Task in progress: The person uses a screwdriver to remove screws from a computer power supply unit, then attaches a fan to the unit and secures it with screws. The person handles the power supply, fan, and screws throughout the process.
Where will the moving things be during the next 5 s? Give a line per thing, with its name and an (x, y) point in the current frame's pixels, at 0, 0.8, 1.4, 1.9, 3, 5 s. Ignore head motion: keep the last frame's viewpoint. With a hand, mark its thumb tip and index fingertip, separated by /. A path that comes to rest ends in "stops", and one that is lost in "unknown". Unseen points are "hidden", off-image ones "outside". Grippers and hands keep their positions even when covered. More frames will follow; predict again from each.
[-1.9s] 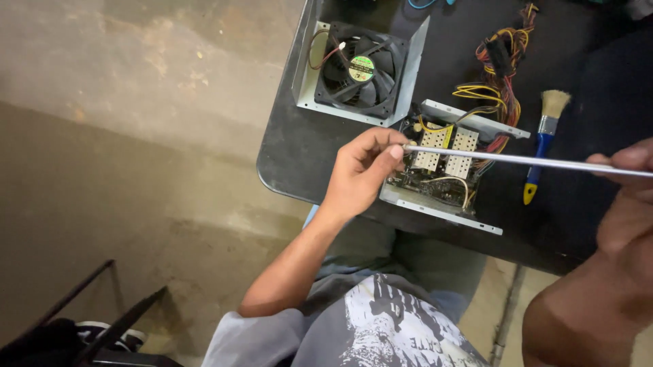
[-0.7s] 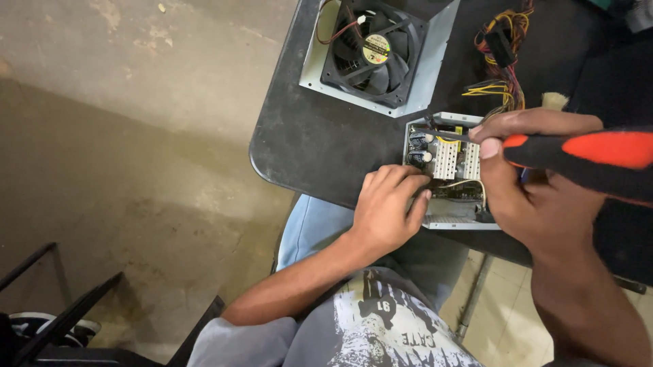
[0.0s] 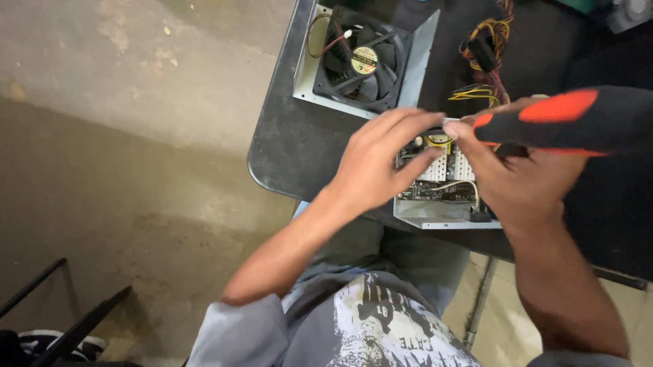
red and black screwdriver: (515, 125) (485, 129) (503, 115) (570, 74) (533, 72) outside
left hand: (439, 150)/(439, 118) (443, 139)/(451, 126) (452, 133)/(478, 98) (475, 124)/(496, 94) (458, 115)/(487, 90) (279, 79)/(282, 68)
right hand: (453, 119)/(479, 130) (450, 144)/(458, 117) (558, 64)/(560, 59) (549, 77)/(612, 31) (500, 101)/(508, 74) (630, 136)/(639, 123)

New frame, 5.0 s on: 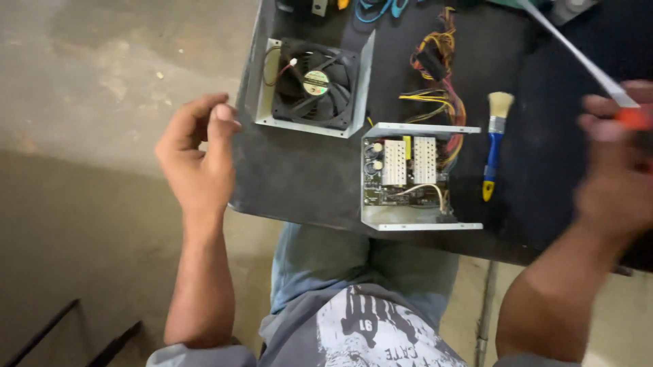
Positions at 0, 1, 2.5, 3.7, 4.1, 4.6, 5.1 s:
red and black screwdriver: (607, 87) (526, 136) stops
metal power supply cover with fan: (315, 84) (299, 92) (495, 130) (548, 158) (543, 165) (511, 174) (502, 182)
left hand: (226, 109)/(230, 99) (231, 74)/(225, 51) (391, 113)/(390, 84) (490, 159)/(484, 118) (528, 153)/(529, 151) (550, 250)/(532, 235) (440, 219)/(466, 174)
right hand: (579, 122)/(585, 109) (523, 133)/(519, 118) (433, 189)/(423, 184) (574, 144)/(571, 154) (454, 202)/(456, 194) (463, 195)/(459, 188) (447, 204)/(443, 188)

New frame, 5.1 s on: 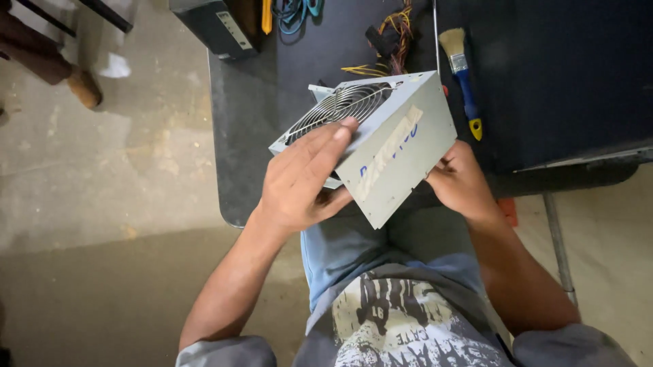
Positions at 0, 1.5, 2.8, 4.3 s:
metal power supply cover with fan: (367, 127) (384, 149) (386, 129) (398, 164)
left hand: (357, 180)/(342, 133) (380, 138)/(379, 141) (346, 123)/(365, 119) (378, 147)/(382, 150)
right hand: (408, 163)/(401, 149) (395, 142)/(399, 141) (388, 128)/(388, 118) (399, 134)/(393, 113)

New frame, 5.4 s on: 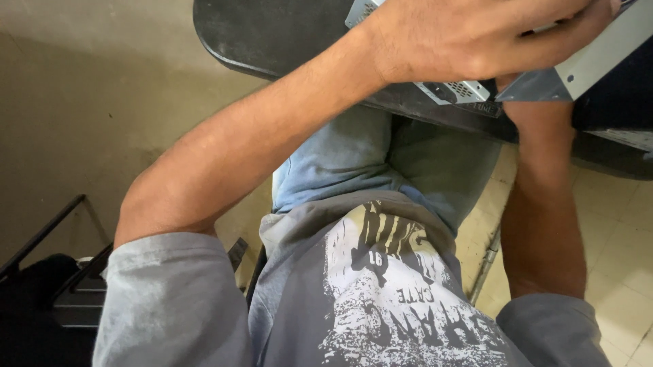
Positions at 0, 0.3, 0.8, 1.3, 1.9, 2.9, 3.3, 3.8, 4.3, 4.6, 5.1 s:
metal power supply cover with fan: (582, 51) (586, 49) hidden hidden (611, 1) outside outside outside outside stops
power supply base with circuit board and wires: (449, 90) (449, 90) (449, 90) (449, 90) (449, 90) (449, 90) (445, 77) (450, 35) (453, 43) (447, 38) (452, 31)
right hand: (524, 23)/outside (540, 24)/outside (547, 23)/outside (515, 56)/(522, 14) (569, 64)/(556, 42) outside outside outside outside (550, 20)/(516, 12) (539, 24)/(515, 15)

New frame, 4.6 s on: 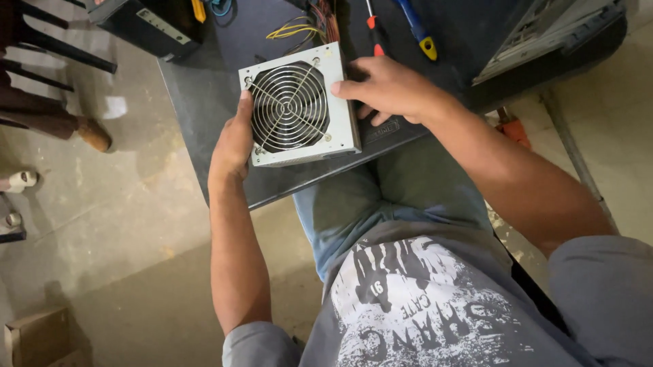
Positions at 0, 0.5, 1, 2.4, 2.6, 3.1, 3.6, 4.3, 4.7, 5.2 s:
metal power supply cover with fan: (291, 107) (291, 106) (297, 105) (354, 97) (365, 99) (368, 96) (363, 91) (286, 119) (263, 130) (260, 133)
power supply base with circuit board and wires: (300, 131) (299, 127) (305, 126) (369, 106) (379, 107) (383, 104) (379, 99) (299, 126) (274, 138) (276, 140)
left hand: (247, 92)/(274, 113) (246, 89)/(272, 118) (251, 92)/(259, 132) (269, 103)/(256, 133) (271, 104)/(265, 132) (269, 96)/(259, 125) (279, 97)/(273, 130) (235, 135)/(235, 120) (226, 135)/(233, 115) (231, 131)/(237, 115)
right hand: (333, 85)/(335, 83) (332, 90)/(338, 82) (332, 89)/(340, 84) (407, 63)/(421, 54) (423, 64)/(440, 54) (436, 56)/(466, 47) (420, 51)/(459, 50) (343, 93)/(339, 100) (353, 99)/(342, 102) (321, 94)/(323, 67)

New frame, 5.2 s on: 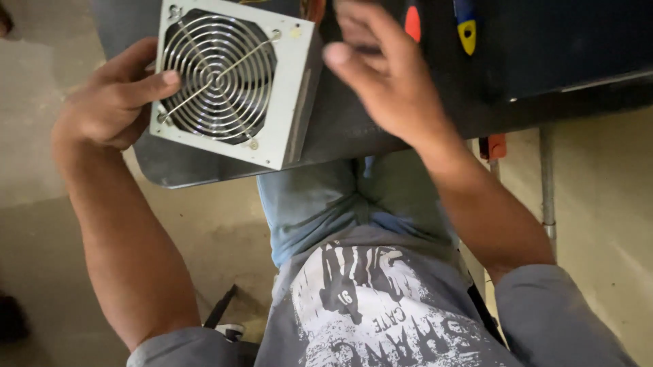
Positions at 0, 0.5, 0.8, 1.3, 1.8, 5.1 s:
metal power supply cover with fan: (222, 80) (217, 73) (256, 87) (271, 83) stops
power supply base with circuit board and wires: (245, 94) (232, 82) (265, 91) (283, 86) stops
left hand: (177, 76)/(188, 46) (179, 85)/(181, 50) (211, 100)/(207, 69) (170, 85)/(173, 65) outside outside
right hand: (332, 56)/(340, 10) (283, 51)/outside outside (381, 43)/outside (401, 76)/(438, 32) unknown

